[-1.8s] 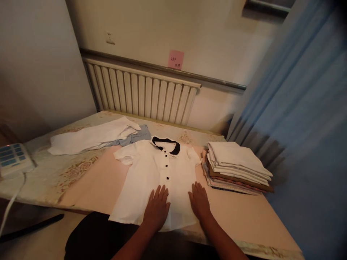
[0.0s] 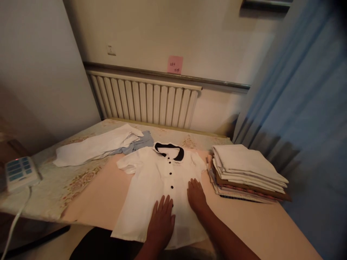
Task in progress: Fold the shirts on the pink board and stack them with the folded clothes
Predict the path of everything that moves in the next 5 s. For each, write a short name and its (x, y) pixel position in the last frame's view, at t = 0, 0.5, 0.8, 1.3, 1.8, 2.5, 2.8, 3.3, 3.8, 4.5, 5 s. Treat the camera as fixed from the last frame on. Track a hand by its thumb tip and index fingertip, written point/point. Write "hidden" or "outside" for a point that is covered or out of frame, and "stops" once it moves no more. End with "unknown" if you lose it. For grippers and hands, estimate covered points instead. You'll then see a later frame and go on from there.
right hand: (189, 189)/(188, 182) (191, 195)/(189, 187) stops

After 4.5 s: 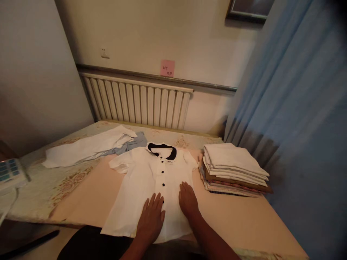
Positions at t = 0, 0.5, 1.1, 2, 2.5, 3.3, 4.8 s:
left hand: (162, 210)/(164, 197) (162, 210)/(164, 197) (161, 210)/(164, 197) (162, 210)/(164, 197) (162, 210)/(164, 197) (162, 210)/(164, 197) (112, 217)/(110, 218)

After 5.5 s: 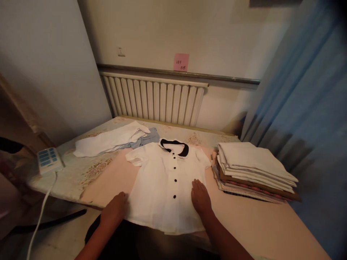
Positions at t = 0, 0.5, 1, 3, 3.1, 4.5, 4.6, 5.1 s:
left hand: (126, 200)/(126, 200) (138, 171)/(138, 174) (138, 170)/(138, 169) (152, 145)/(152, 145) (155, 147)/(156, 146) (142, 198)/(144, 200) (151, 199)/(153, 201) (162, 205)/(162, 208)

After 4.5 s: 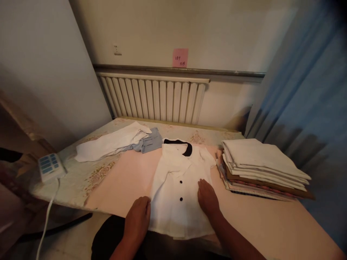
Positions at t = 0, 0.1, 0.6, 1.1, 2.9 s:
left hand: (148, 203)/(150, 205) (157, 204)/(159, 207) (169, 209)/(169, 213) (164, 197)/(165, 198) (166, 204)/(166, 202)
right hand: (200, 190)/(198, 182) (201, 190)/(198, 182) (200, 189)/(198, 182) (200, 189)/(197, 181) (188, 162)/(187, 160)

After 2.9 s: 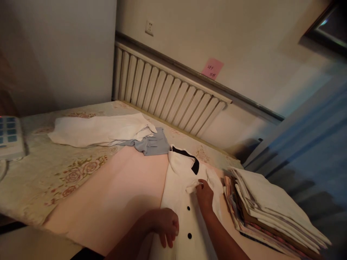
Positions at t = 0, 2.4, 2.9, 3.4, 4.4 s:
white shirt with black collar and buttons: (187, 207) (185, 198) (185, 199) (180, 194) (180, 196)
right hand: (201, 183)/(198, 179) (170, 147)/(169, 147) (173, 151)/(171, 151) (169, 150)/(168, 151) (168, 158)/(164, 156)

